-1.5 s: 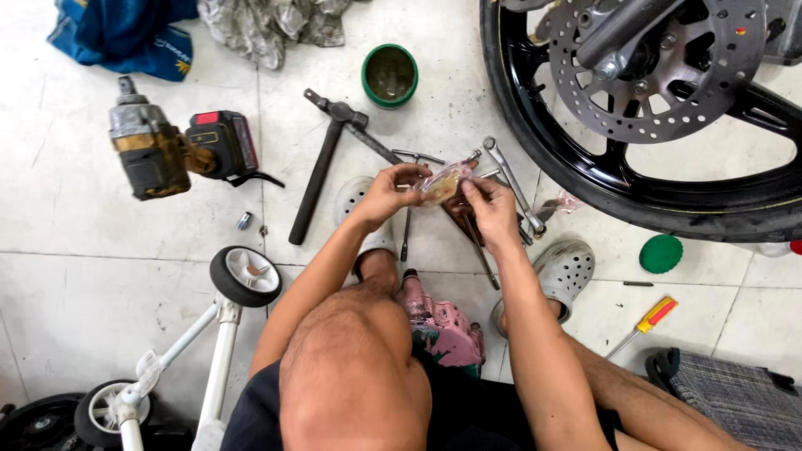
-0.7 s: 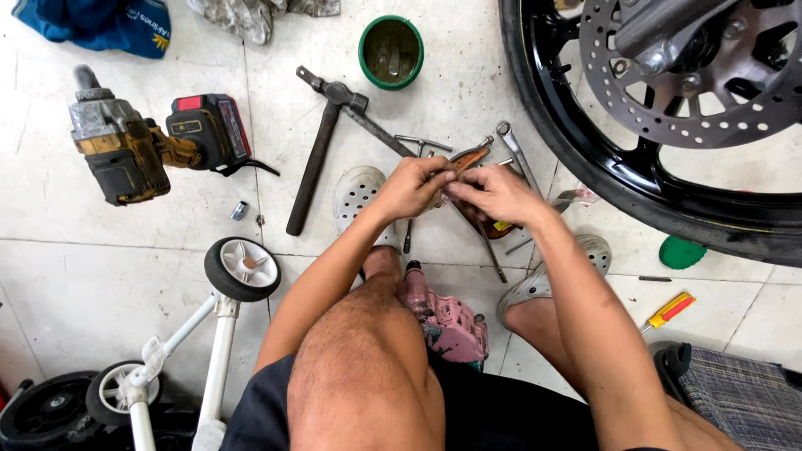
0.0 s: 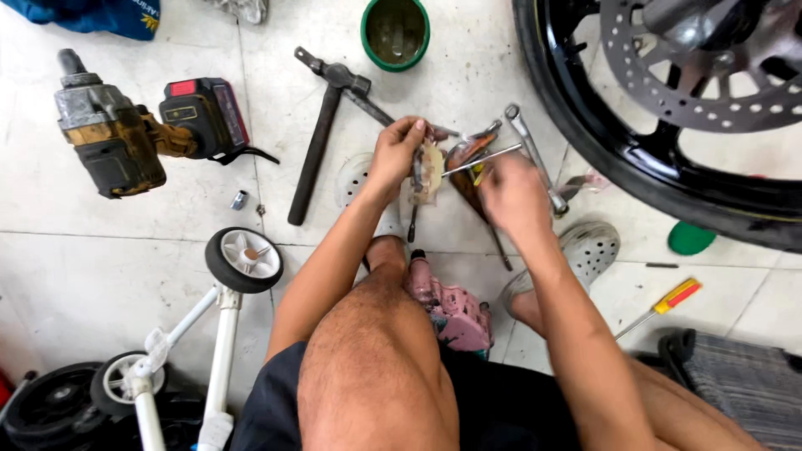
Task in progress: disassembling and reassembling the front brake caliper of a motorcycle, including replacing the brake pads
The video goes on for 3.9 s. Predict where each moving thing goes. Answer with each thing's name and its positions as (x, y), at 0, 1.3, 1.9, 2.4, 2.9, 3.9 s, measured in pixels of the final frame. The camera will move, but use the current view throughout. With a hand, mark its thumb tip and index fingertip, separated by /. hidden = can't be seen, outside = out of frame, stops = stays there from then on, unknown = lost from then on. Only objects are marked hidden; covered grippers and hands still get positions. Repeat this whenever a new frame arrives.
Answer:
gold brake caliper: hidden outside outside (561, 7) (611, 54) (620, 20)
gold-backed brake pad: (427, 172) (482, 175) (512, 152) (560, 108) (630, 165) (591, 181)
left hand: (430, 123)/(443, 131) (459, 177)/(455, 183) (567, 24)/outside (600, 73)/outside outside/(685, 39) (688, 77)/outside
right hand: (471, 193)/(475, 189) (492, 171)/(498, 164) (534, 148)/(519, 139) (559, 93)/(552, 82) (656, 147)/(633, 122) (630, 126)/(615, 126)

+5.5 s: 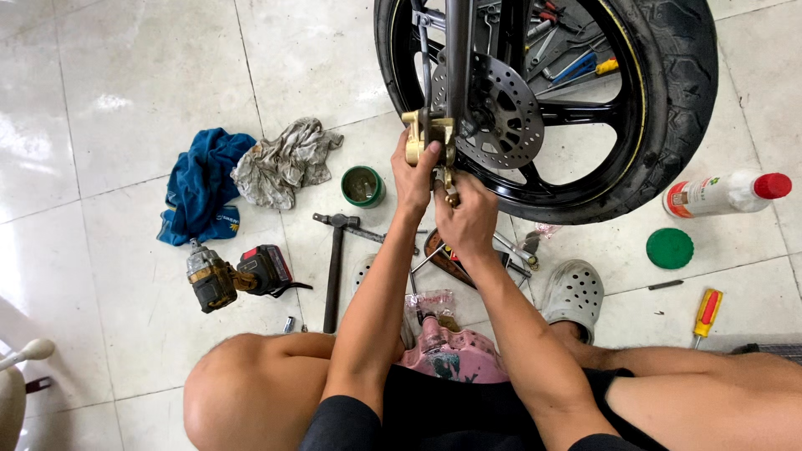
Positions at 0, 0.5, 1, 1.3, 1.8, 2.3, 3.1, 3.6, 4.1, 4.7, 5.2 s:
gold brake caliper: (429, 135) (424, 132) (429, 133) (427, 131) (422, 141) (425, 135) (435, 126) (439, 130) (436, 128) (440, 124) (441, 122)
gold-backed brake pad: (450, 189) (449, 184) (459, 170) (454, 172) (477, 183) (468, 180) (472, 173) (467, 176) (474, 173) (483, 172) (474, 171)
left hand: (437, 143)/(426, 126) (428, 138)/(432, 129) (430, 140)/(439, 131) (427, 138)/(436, 131) (393, 134)/(430, 122) (387, 130)/(448, 119) (416, 125)/(417, 113) (438, 136)/(418, 113) (435, 132)/(423, 117) (441, 119)/(445, 114) (436, 126)/(438, 120)
right hand: (437, 179)/(439, 179) (429, 179)/(443, 174) (439, 156)/(450, 150) (433, 156)/(439, 155) (454, 174)/(459, 161) (439, 169)/(449, 156) (459, 158)/(455, 158) (444, 164)/(445, 171) (450, 161)/(451, 163) (451, 161)/(455, 164) (447, 162)/(449, 170)

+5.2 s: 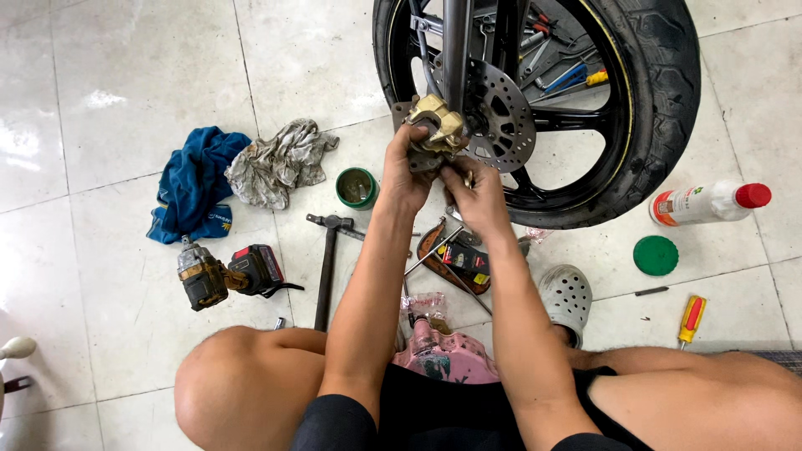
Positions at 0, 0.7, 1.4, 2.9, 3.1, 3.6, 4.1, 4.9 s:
gold brake caliper: (434, 128) (429, 130) (432, 125) (427, 134) (420, 131) (411, 132) (407, 147) (413, 140)
gold-backed brake pad: (465, 177) (470, 175) (450, 214) (457, 104) (433, 109) (409, 137) (417, 158) (424, 109)
left hand: (428, 131)/(431, 126) (428, 127)/(436, 121) (422, 129)/(459, 131) (438, 154)/(406, 105) (433, 156)/(406, 106) (426, 162)/(403, 103) (414, 162)/(407, 98) (423, 172)/(416, 106)
right hand: (439, 167)/(441, 175) (445, 167)/(445, 178) (457, 156)/(450, 173) (456, 106)/(460, 83) (436, 99)/(422, 92) (408, 114)/(396, 125) (424, 154)/(402, 147) (413, 113)/(417, 84)

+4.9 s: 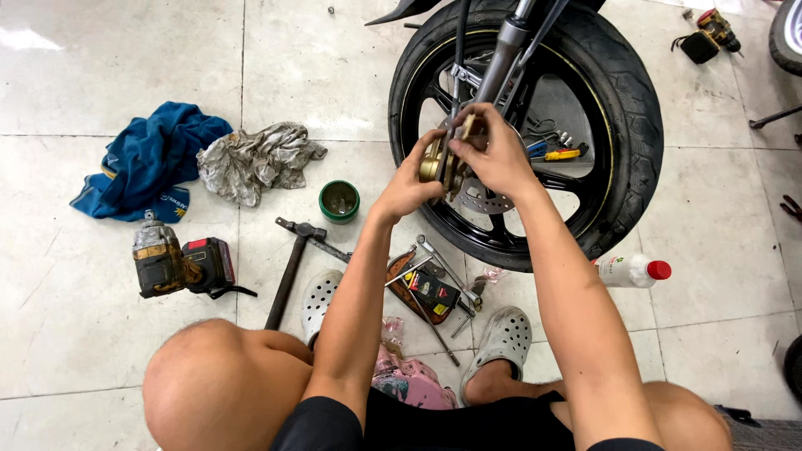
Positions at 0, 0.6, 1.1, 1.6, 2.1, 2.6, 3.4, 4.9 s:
gold brake caliper: (440, 160) (439, 156) (445, 161) (447, 162) (454, 162) stops
gold-backed brake pad: (462, 135) (445, 146) (454, 155) hidden hidden hidden hidden hidden
long T-handle socket wrench: (426, 313) (426, 313) (426, 313) (426, 313) (426, 313) (426, 313) (427, 292) (516, 214)
left hand: (442, 190)/(448, 132) (446, 186)/(442, 127) (457, 185)/(450, 127) (455, 182)/(445, 123) (458, 169)/(437, 138) (449, 166)/(450, 162) (454, 166)/(450, 161) (458, 167)/(452, 157)
right hand: (454, 136)/(461, 113) (437, 168)/(443, 124) (460, 164)/(458, 161) (483, 168)/(497, 170) (412, 316)/(415, 312) (430, 324)/(428, 321) (423, 306)/(425, 303) (516, 278)/(520, 255)

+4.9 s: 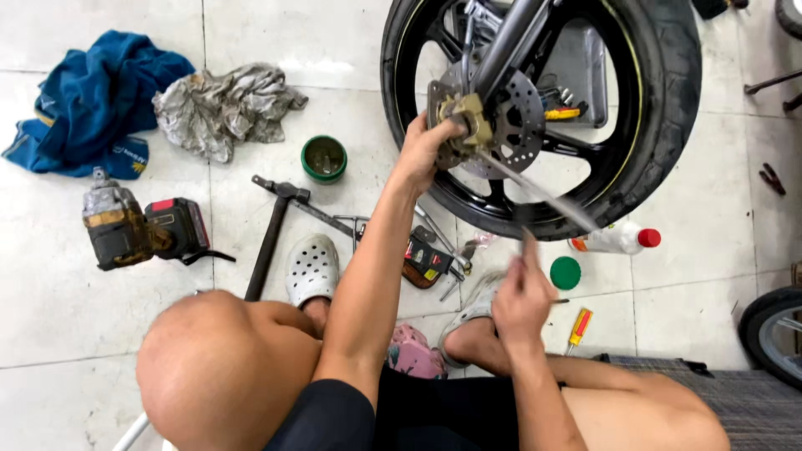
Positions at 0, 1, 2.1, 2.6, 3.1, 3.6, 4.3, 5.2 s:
gold brake caliper: (459, 125) (451, 120) (473, 110) (491, 105) (501, 104) (486, 121) (490, 123) (480, 135)
long T-handle socket wrench: (531, 190) (564, 184) (559, 203) (596, 186) (599, 191) (604, 186) (607, 173) (531, 261)
left hand: (462, 131)/(453, 117) (454, 108)/(453, 115) (448, 88)/(476, 102) (476, 83)/(447, 81) (479, 138)/(509, 105) (477, 143)/(518, 102) (462, 153)/(533, 98) (478, 149)/(519, 116)
right hand: (519, 256)/(526, 232) (532, 259)/(536, 234) (516, 179)/(512, 158) (507, 131)/(506, 124) (500, 136)/(505, 124) (495, 137)/(501, 129) (495, 145)/(486, 148) (500, 334)/(482, 335)

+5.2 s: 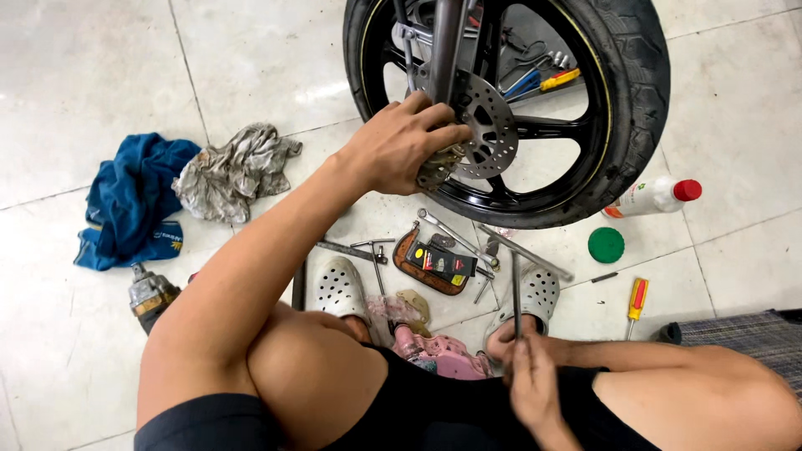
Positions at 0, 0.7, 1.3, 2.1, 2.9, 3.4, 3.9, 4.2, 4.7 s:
gold brake caliper: (439, 160) (436, 166) (434, 171) (432, 169) (401, 121) (382, 90) (397, 89) (394, 88) (411, 108)
long T-handle socket wrench: (516, 276) (503, 210) (524, 211) (525, 215) (516, 223) (511, 228) (455, 220) (453, 209) (443, 212)
left hand: (441, 174)/(471, 131) (420, 180)/(460, 145) (431, 175)/(470, 141) (441, 178)/(471, 145) unknown
right hand: (521, 342)/(505, 345) (535, 282)/(520, 285) (536, 291)/(529, 280) (537, 292)/(528, 279) unknown

